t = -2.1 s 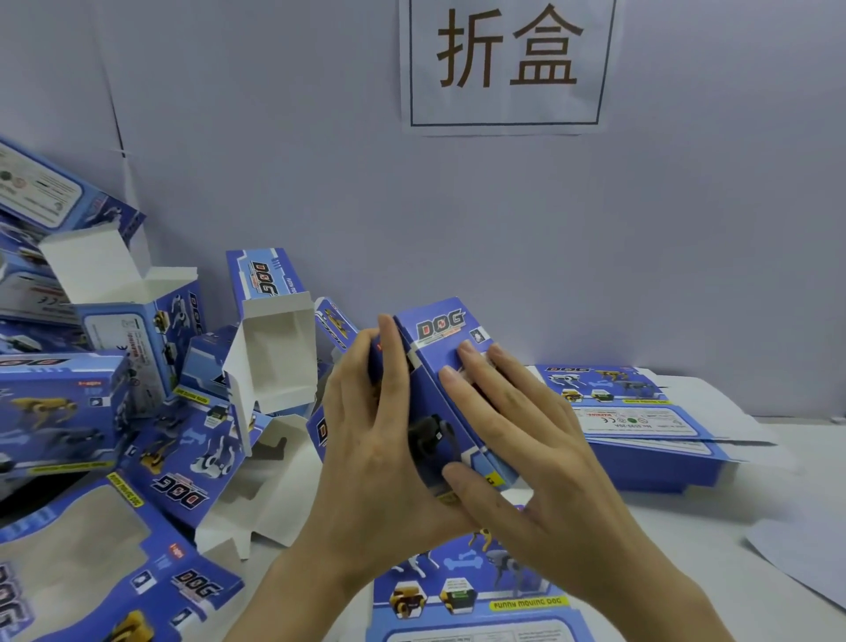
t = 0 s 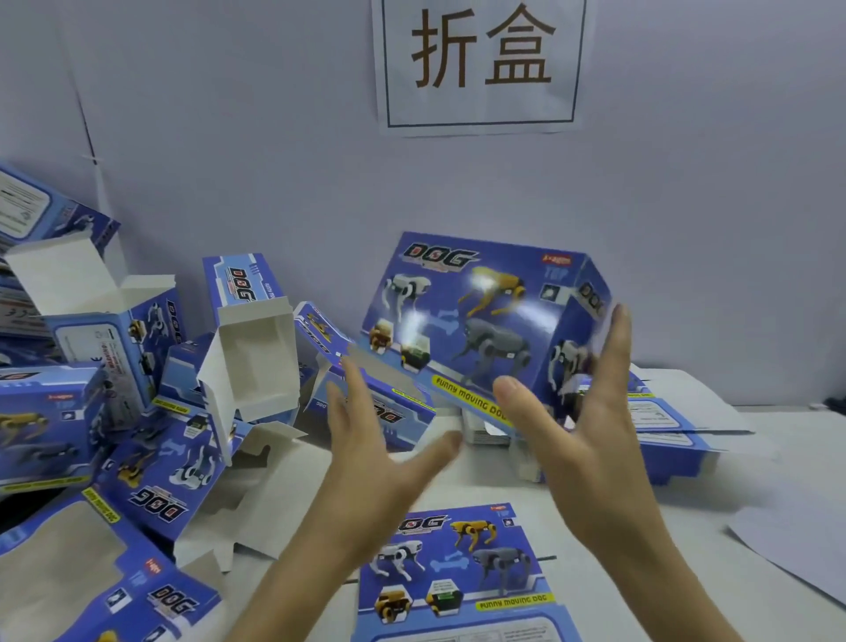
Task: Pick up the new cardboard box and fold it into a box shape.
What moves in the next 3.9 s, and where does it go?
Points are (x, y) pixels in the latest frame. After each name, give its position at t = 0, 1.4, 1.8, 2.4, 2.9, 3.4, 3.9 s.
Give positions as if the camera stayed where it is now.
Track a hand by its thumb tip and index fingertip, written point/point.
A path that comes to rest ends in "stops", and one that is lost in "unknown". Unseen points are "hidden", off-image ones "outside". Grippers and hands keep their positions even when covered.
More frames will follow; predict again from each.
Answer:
blue DOG toy box: (478, 331) (473, 393) (458, 395) (450, 403) (431, 395) (464, 433) (458, 433)
left hand: (475, 418)/(352, 327) (468, 463)/(413, 351) (393, 382)/(406, 368) (453, 452)/(371, 328) (424, 474)/(354, 323) (468, 520)/(405, 343) (465, 531)/(427, 372)
right hand: (498, 393)/(610, 284) (536, 355)/(554, 436) (528, 385)/(540, 449) (509, 419)/(490, 463) (597, 331)/(569, 352) (517, 405)/(503, 413) (640, 338)/(621, 335)

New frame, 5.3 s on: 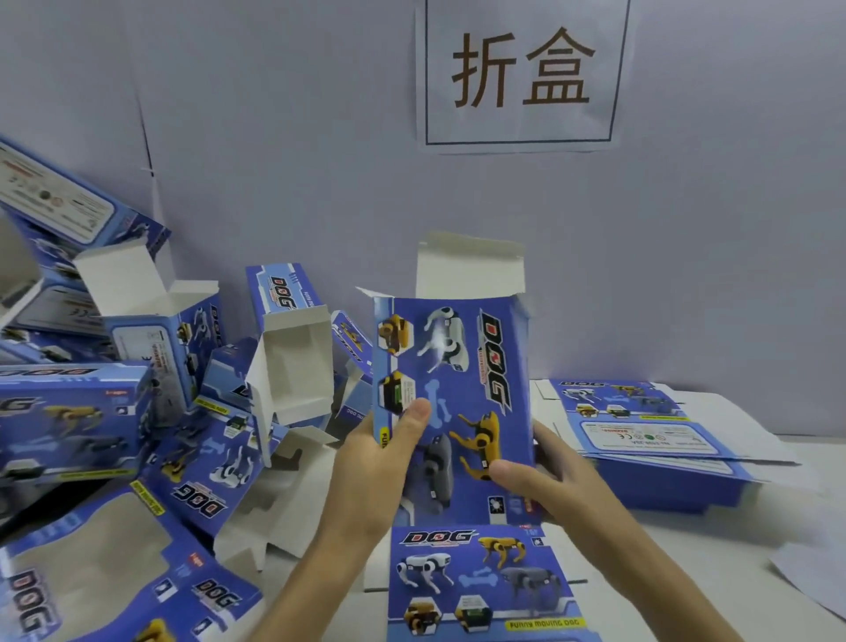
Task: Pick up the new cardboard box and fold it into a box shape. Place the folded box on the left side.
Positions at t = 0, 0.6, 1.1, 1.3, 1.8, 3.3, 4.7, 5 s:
blue DOG toy box: (452, 404) (114, 162) (230, 326) (80, 581) stops
blue DOG toy box: (482, 585) (482, 585) (482, 585) (482, 585) (496, 617) (524, 412) (504, 404) (535, 405)
left hand: (421, 404)/(427, 421) (170, 218)/(62, 171) (243, 345)/(254, 313) (439, 514)/(451, 494) (457, 585)/(440, 529) (473, 414)/(455, 358) (486, 458)/(426, 356) (472, 494)/(432, 371)
right hand: (483, 472)/(489, 413) (502, 435)/(495, 396) (470, 477)/(462, 446) (485, 515)/(475, 497) (495, 564)/(506, 563) (518, 414)/(504, 406) (599, 377)/(568, 400) (566, 405)/(564, 379)

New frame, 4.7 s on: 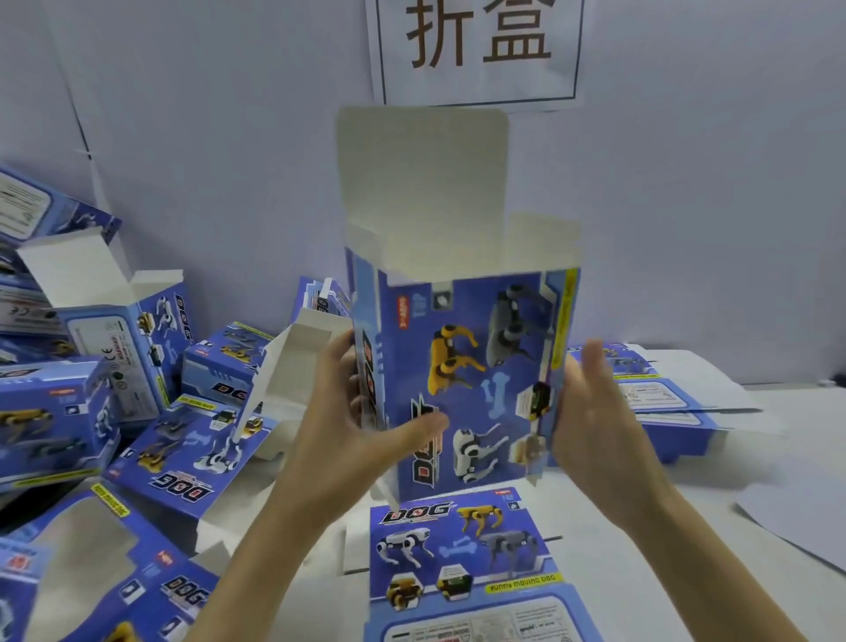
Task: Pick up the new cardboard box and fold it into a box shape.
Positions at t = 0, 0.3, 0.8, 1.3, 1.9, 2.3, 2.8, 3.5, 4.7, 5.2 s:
blue DOG toy box: (463, 371) (494, 370) (477, 407) (498, 392) (424, 398) (418, 404) (426, 396) (417, 405) (398, 418) (404, 423)
left hand: (454, 428)/(390, 330) (443, 465)/(397, 344) (448, 464)/(428, 349) (440, 457)/(440, 343) (362, 368)/(371, 373) (422, 398)/(349, 294) (463, 486)/(385, 305) (493, 435)/(383, 307) (504, 466)/(432, 322) (506, 479)/(435, 323)
right hand: (564, 339)/(534, 363) (532, 369)/(530, 343) (535, 399)/(541, 411) (560, 380)/(571, 406) (480, 417)/(486, 453) (506, 416)/(481, 441) (540, 343)/(545, 327) (513, 379)/(482, 395) (492, 372)/(480, 311) (486, 390)/(475, 321)

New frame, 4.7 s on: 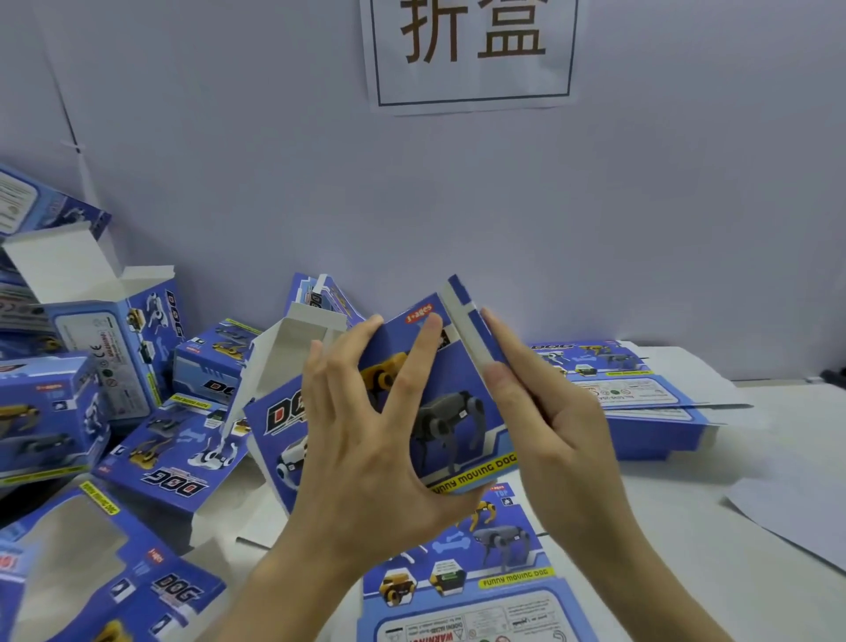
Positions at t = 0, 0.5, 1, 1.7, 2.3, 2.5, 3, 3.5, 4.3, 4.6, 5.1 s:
blue DOG toy box: (390, 410) (395, 415) (394, 418) (380, 425) (369, 421) (380, 411) (395, 336) (449, 381) (462, 387) (480, 375) (489, 369)
left hand: (497, 460)/(425, 316) (499, 473)/(429, 318) (489, 482)/(429, 320) (485, 480)/(425, 321) (466, 476)/(415, 321) (485, 474)/(433, 320) (390, 368)/(393, 342) (422, 443)/(386, 343) (467, 462)/(402, 338) (412, 370)/(429, 343) (402, 382)/(418, 357)
right hand: (485, 366)/(473, 305) (479, 384)/(468, 316) (450, 406)/(448, 311) (433, 426)/(444, 314) (417, 444)/(456, 320) (439, 418)/(462, 301) (468, 419)/(512, 314) (537, 349)/(541, 294) (529, 369)/(522, 398) (556, 352)/(539, 365) (564, 341)/(550, 344)

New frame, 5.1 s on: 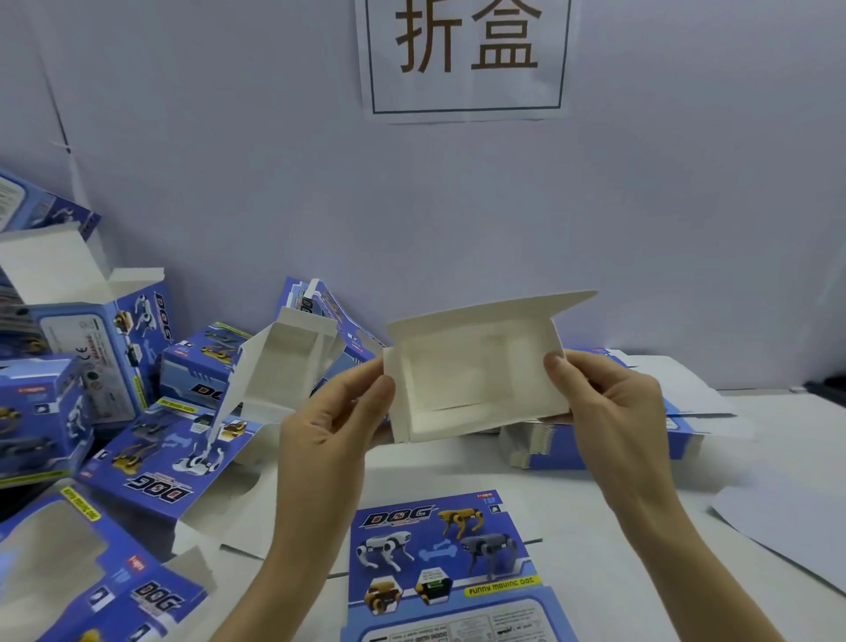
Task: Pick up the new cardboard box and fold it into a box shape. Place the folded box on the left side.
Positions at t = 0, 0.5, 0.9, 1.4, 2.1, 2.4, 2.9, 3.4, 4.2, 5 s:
blue DOG toy box: (476, 377) (440, 372) (405, 390) (463, 434) (425, 437) (428, 438) (408, 380) (413, 367) (56, 225) (34, 367)
left hand: (389, 390)/(406, 365) (346, 351)/(351, 345) (439, 473)/(354, 331) (491, 514)/(426, 343) (452, 530)/(424, 358) (471, 520)/(421, 352) (379, 374)/(362, 345) (361, 389)/(378, 405) (124, 321)/(15, 291) (138, 379)/(30, 329)
right hand: (551, 350)/(536, 353) (500, 385)/(484, 391) (468, 399)/(478, 399) (496, 410)/(496, 416) (605, 333)/(576, 331) (575, 364)/(565, 334) (413, 460)/(464, 343) (429, 438)/(474, 348) (458, 418)/(454, 374) (430, 464)/(426, 430)

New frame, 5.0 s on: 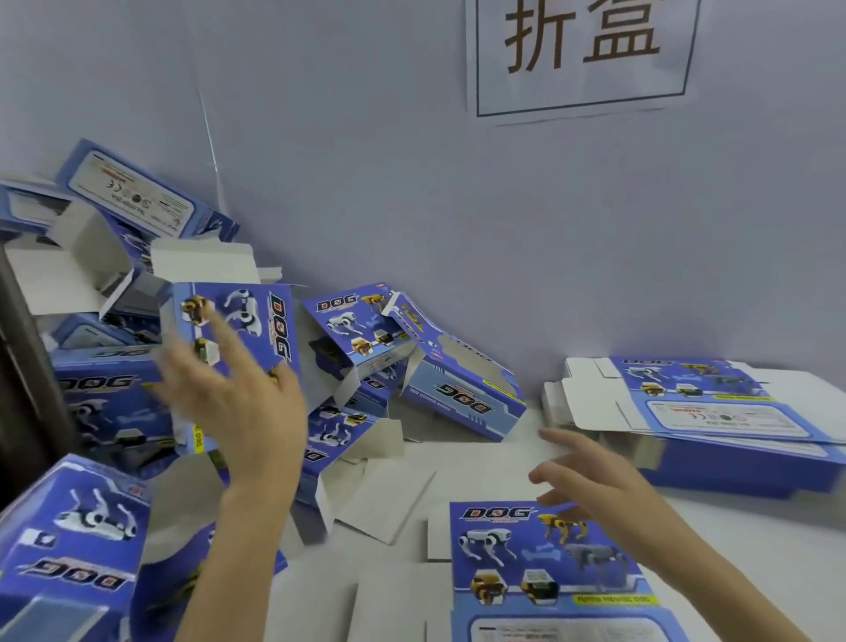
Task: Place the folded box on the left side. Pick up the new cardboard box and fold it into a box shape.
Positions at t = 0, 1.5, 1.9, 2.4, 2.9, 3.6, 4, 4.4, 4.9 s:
blue DOG toy box: (231, 347) (264, 363) stops
blue DOG toy box: (549, 569) (552, 358) (598, 346) (602, 367) (574, 402) (577, 394) (585, 381) (622, 375) (589, 370)
left hand: (280, 363)/(209, 317) (451, 356)/(465, 338) (475, 361)/(482, 328) (517, 367)/(498, 321) (496, 397)/(471, 359) (482, 380)/(481, 360) (545, 426)/(473, 316) (540, 467)/(497, 342) (565, 443)/(499, 326)
right hand: (537, 464)/(531, 430) (587, 396)/(613, 336) (634, 377)/(660, 340) (603, 386)/(573, 372) (599, 409)/(600, 428) (620, 398)/(604, 397) (682, 360)/(619, 383) (758, 360)/(655, 348) (662, 385)/(675, 433)

